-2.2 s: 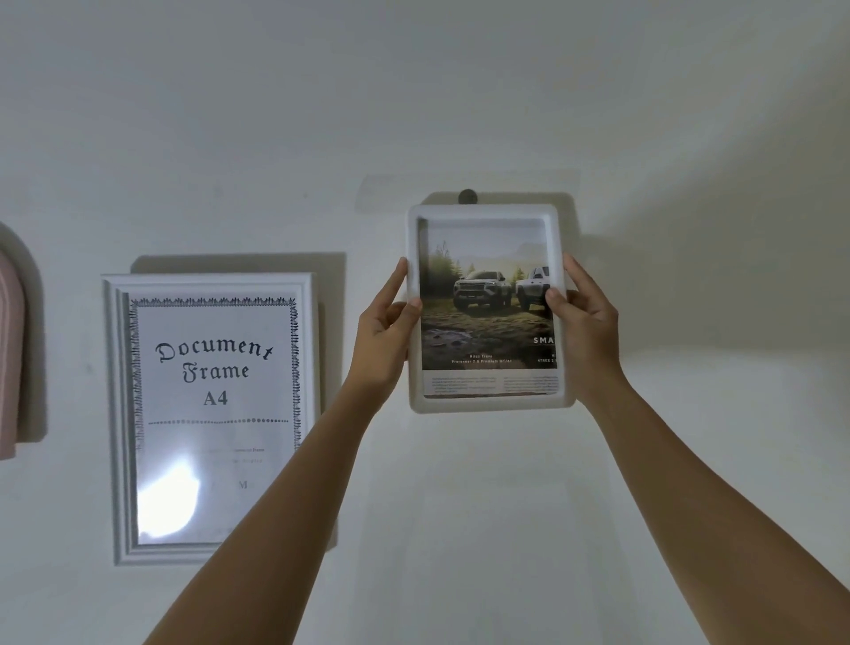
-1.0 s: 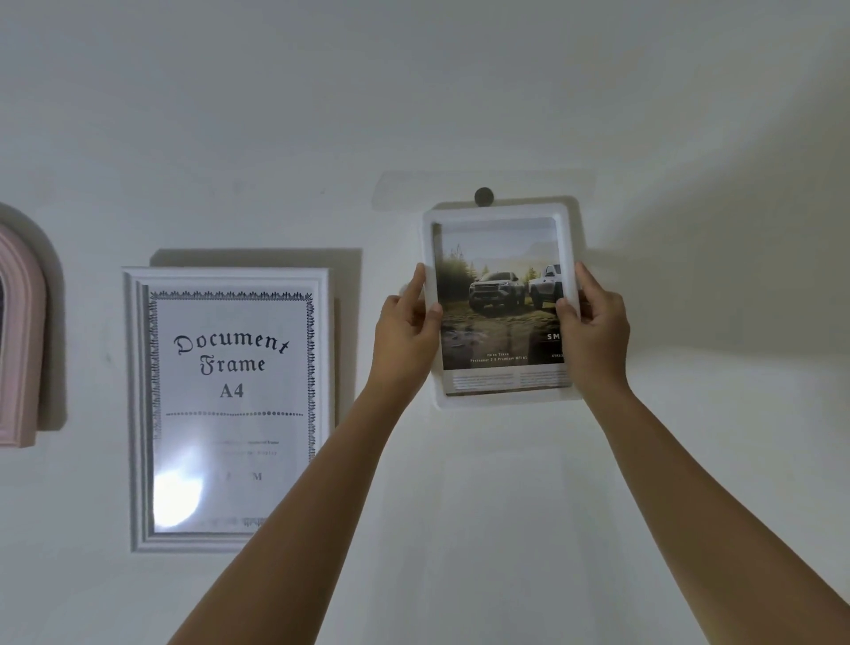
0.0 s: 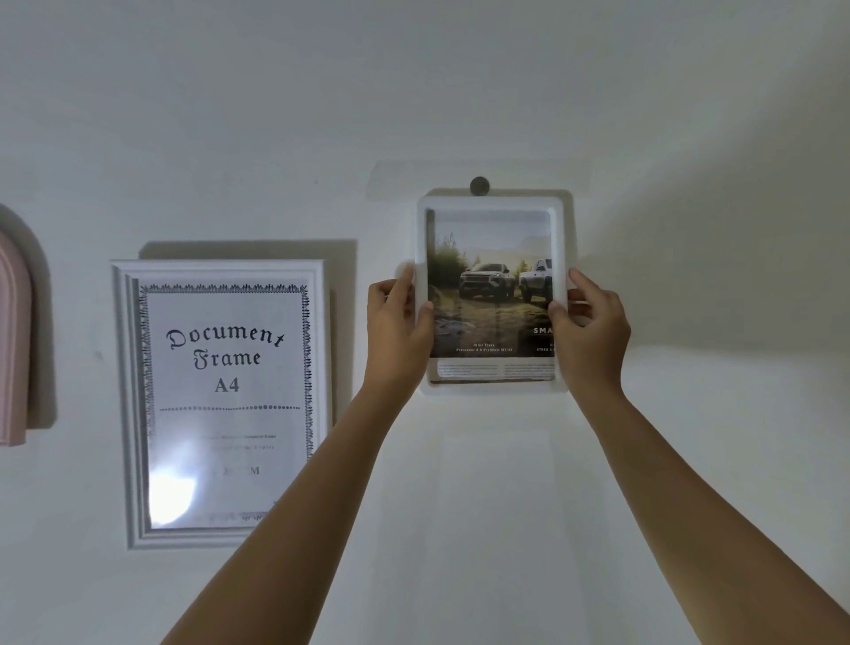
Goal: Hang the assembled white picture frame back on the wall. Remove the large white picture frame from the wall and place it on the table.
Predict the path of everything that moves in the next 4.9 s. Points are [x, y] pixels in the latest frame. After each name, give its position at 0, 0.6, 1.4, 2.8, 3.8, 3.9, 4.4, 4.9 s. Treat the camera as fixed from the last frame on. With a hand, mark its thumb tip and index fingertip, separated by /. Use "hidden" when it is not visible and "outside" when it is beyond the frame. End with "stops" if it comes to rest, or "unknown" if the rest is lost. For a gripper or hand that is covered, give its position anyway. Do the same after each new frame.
large white picture frame: [223, 403] [223, 403] [223, 403] outside hidden hidden hidden hidden
white Document Frame paper insert: [226, 404] [226, 404] [226, 404] outside hidden hidden hidden hidden
left hand: [427, 299]/[409, 262] [423, 301]/[408, 264] [127, 399]/[89, 354] outside outside outside outside outside
right hand: [559, 301]/[574, 267] [565, 302]/[574, 271] [332, 411]/[342, 367] outside outside outside outside outside

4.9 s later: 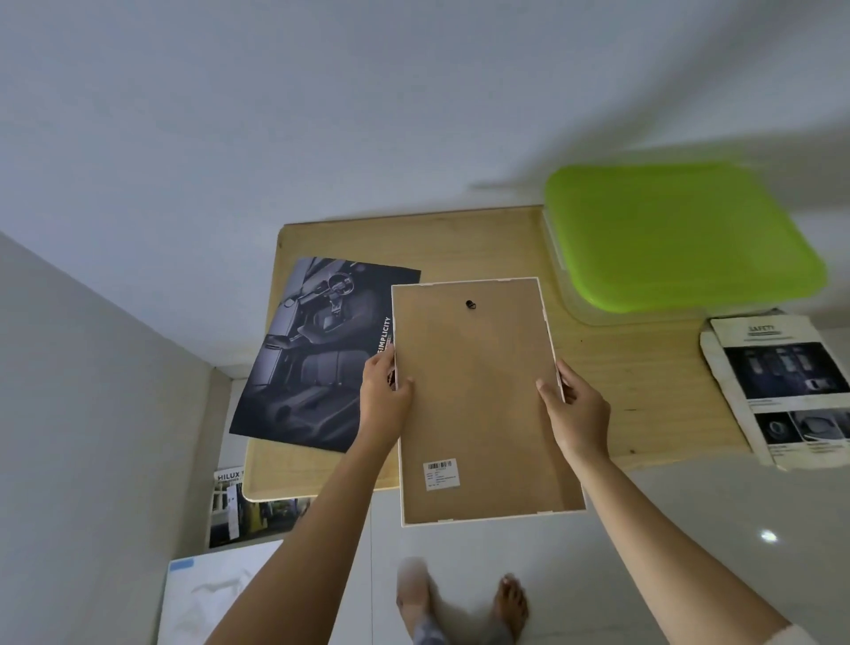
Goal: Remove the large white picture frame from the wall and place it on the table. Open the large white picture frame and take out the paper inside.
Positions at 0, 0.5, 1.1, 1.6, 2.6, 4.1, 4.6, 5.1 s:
large white picture frame: [482, 396] [478, 394] [476, 399] [476, 395] [477, 398] [465, 386] stops
brown backing board: [482, 396] [479, 394] [476, 397] [475, 388] [475, 388] [456, 378] [449, 389] [641, 527]
left hand: [409, 372]/[394, 340] [412, 374]/[398, 337] [425, 281]/[429, 284] [429, 281]/[428, 286] [393, 294]/[395, 287] [392, 305]/[372, 277] [369, 305]/[346, 275] [576, 438]/[538, 372]
right hand: [542, 381]/[557, 360] [532, 374]/[546, 353] [472, 316]/[469, 296] [477, 303]/[467, 301] [477, 302]/[465, 299] [499, 303]/[505, 288] [516, 332]/[519, 308] [723, 470]/[730, 440]

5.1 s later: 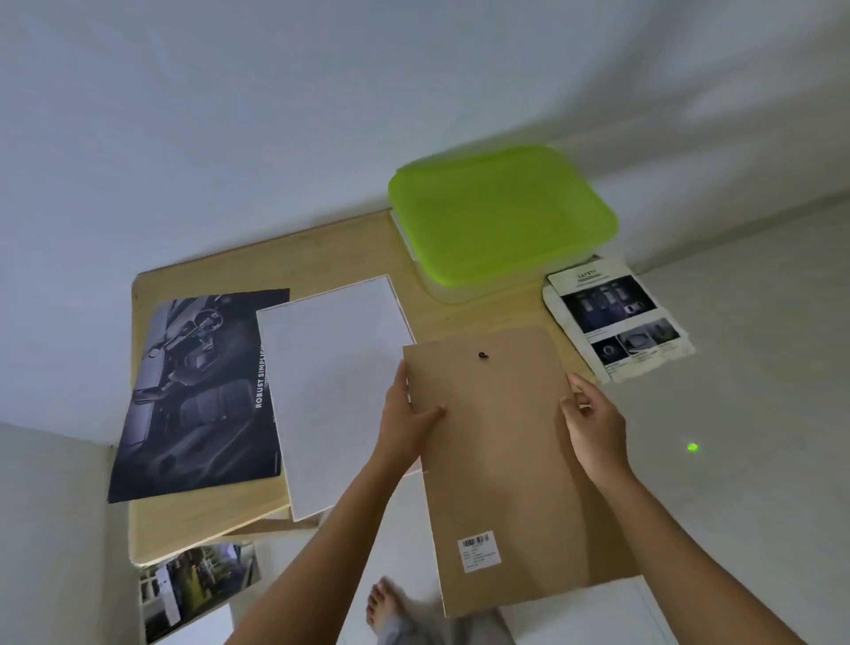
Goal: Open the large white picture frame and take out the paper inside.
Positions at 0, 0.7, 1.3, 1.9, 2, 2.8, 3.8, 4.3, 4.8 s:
brown backing board: [511, 463] [529, 406] [507, 395] stops
white Document Frame paper insert: [345, 391] [345, 391] [345, 391] [345, 391] [345, 391] [345, 391] [350, 385] [343, 374] [364, 345]
left hand: [448, 405]/[409, 357] [482, 375]/[445, 351] [509, 380]/[459, 349] [509, 382]/[467, 349] [494, 383]/[465, 351] [320, 462]/[274, 430] [321, 462]/[277, 430] [316, 454]/[276, 423] [338, 413]/[302, 388]
right hand: [566, 396]/[569, 370] [565, 357]/[573, 331] [536, 365]/[539, 335] [535, 368]/[533, 341] [534, 368]/[533, 339] [384, 436]/[418, 392] [413, 394]/[412, 366] [406, 379]/[400, 337] [433, 359]/[431, 314]

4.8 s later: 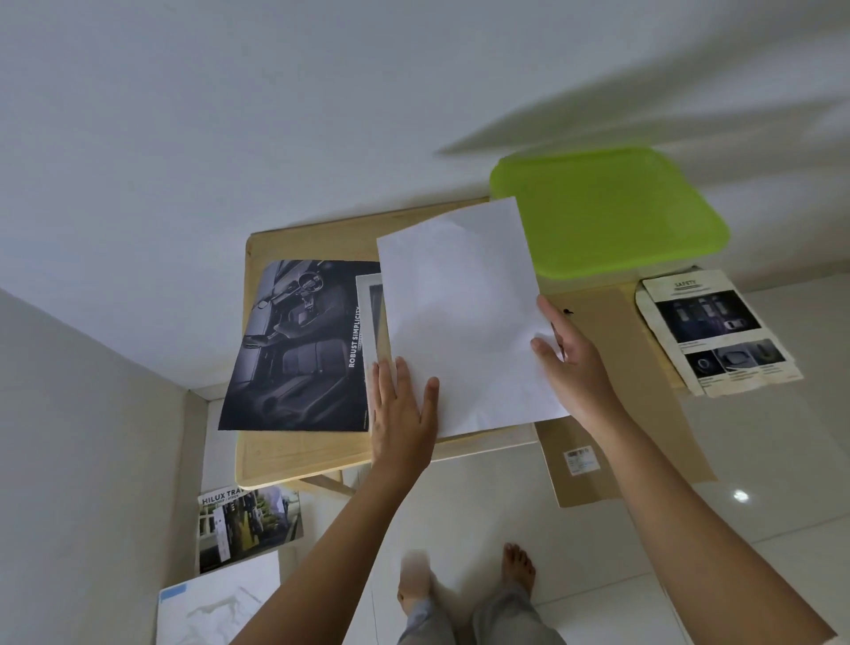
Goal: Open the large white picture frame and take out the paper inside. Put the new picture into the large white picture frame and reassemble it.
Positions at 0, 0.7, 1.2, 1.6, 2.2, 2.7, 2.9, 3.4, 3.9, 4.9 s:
large white picture frame: [438, 366] [438, 366] [438, 366] [438, 366] [438, 366] [438, 366] [442, 358] [447, 349] [442, 338] [442, 338]
white Document Frame paper insert: [467, 319] [688, 400] [703, 375] [696, 369] [714, 367] stops
double-sided car brochure picture: [305, 342] [305, 342] [305, 342] [305, 342] [305, 342] [305, 342] [314, 348] [313, 350] [289, 376] [300, 337]
left hand: [436, 379]/[398, 353] [666, 416]/[632, 365] [706, 401]/[667, 358] [704, 397]/[674, 357] [541, 319]/[518, 291] [262, 360]/[243, 340] [271, 378]/[233, 355] [283, 387]/[238, 356] [249, 421]/[212, 397] [259, 339]/[266, 322]
right hand: [535, 340]/[537, 297] [805, 419]/[798, 379] [821, 384]/[814, 352] [805, 380]/[801, 353] [667, 320]/[670, 301] [369, 326]/[371, 302] [351, 350]/[356, 323] [368, 355]/[366, 321] [366, 343]/[365, 311] [259, 274]/[252, 243]

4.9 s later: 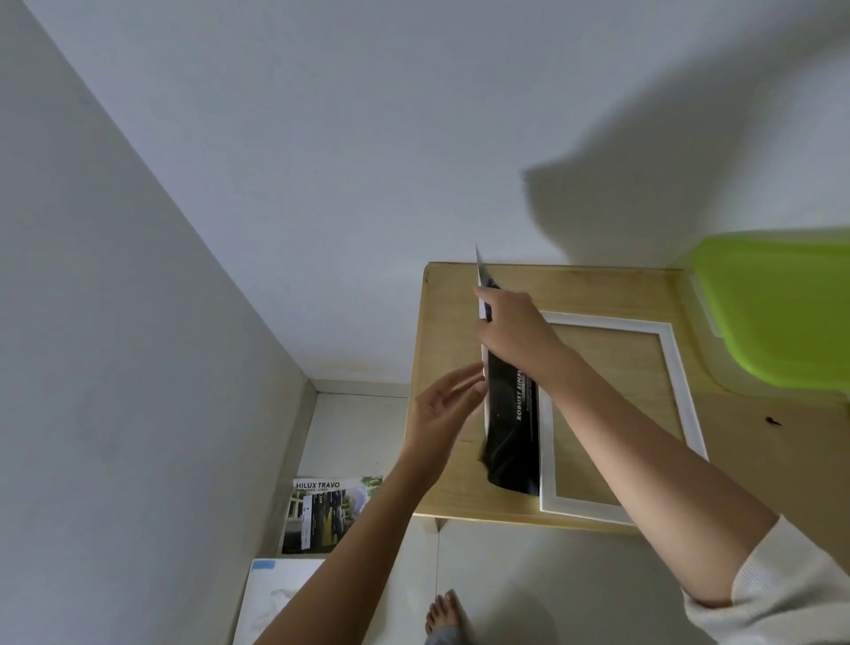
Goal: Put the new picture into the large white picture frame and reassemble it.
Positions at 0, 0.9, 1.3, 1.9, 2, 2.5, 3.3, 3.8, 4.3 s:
large white picture frame: [619, 410] [619, 410] [619, 410] [607, 413] [597, 411] [558, 408] stops
brown backing board: [797, 485] [797, 485] [797, 485] [797, 485] [797, 485] [797, 485] [780, 521] [766, 516] [784, 545]
double-sided car brochure picture: [505, 386] [619, 423] [620, 414] [607, 414] [598, 412] [560, 410] [577, 412] stops
left hand: [487, 385]/[485, 366] [633, 467]/[606, 424] [616, 449]/[594, 406] [557, 425]/[528, 390] [549, 425]/[520, 390] [516, 422]/[491, 391] [782, 529]/[739, 464] [744, 505]/[697, 453] [735, 495]/[688, 441]
right hand: [482, 317]/[475, 285] [663, 421]/[661, 383] [657, 421]/[656, 386] [660, 432]/[669, 401] [650, 431]/[658, 399] [617, 432]/[621, 403] [790, 508]/[799, 467] [828, 517]/outside outside

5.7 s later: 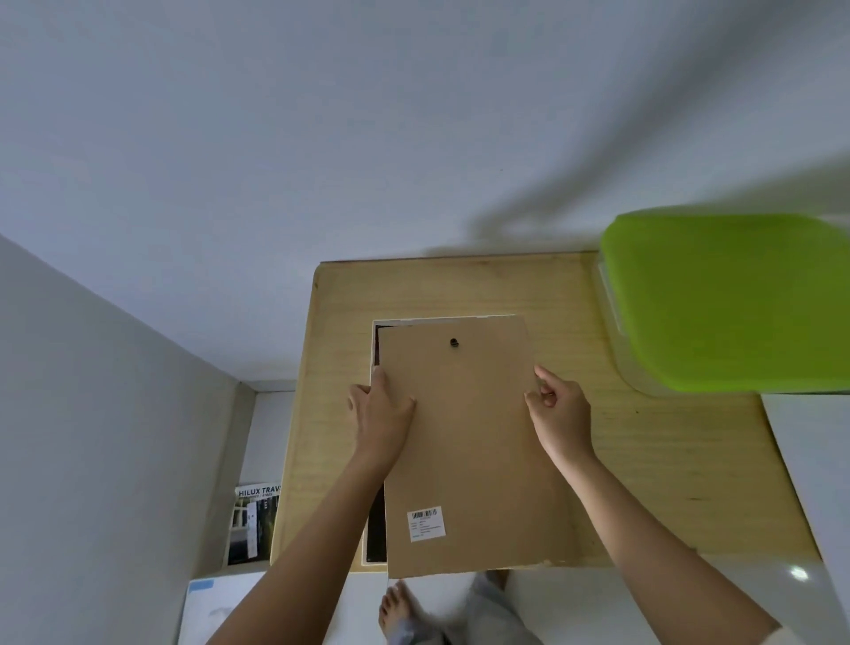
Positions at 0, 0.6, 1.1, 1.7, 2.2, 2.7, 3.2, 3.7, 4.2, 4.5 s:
brown backing board: [470, 442] [463, 447] [456, 440] [453, 433] [451, 429] [452, 426] [450, 428] stops
left hand: [410, 394]/[385, 367] [405, 406]/[373, 372] [409, 407]/[372, 370] [406, 399]/[370, 368] [406, 408]/[381, 383] [403, 409]/[379, 392] [409, 495]/[371, 420] [408, 491]/[372, 422] [406, 504]/[374, 429] [413, 499]/[375, 424]
right hand: [532, 393]/[538, 364] [512, 406]/[532, 372] [503, 403]/[526, 373] [501, 397]/[521, 366] [491, 411]/[517, 373] [500, 429]/[529, 385] [492, 509]/[534, 434] [487, 491]/[530, 431] [492, 488]/[527, 440] [493, 487]/[526, 441]

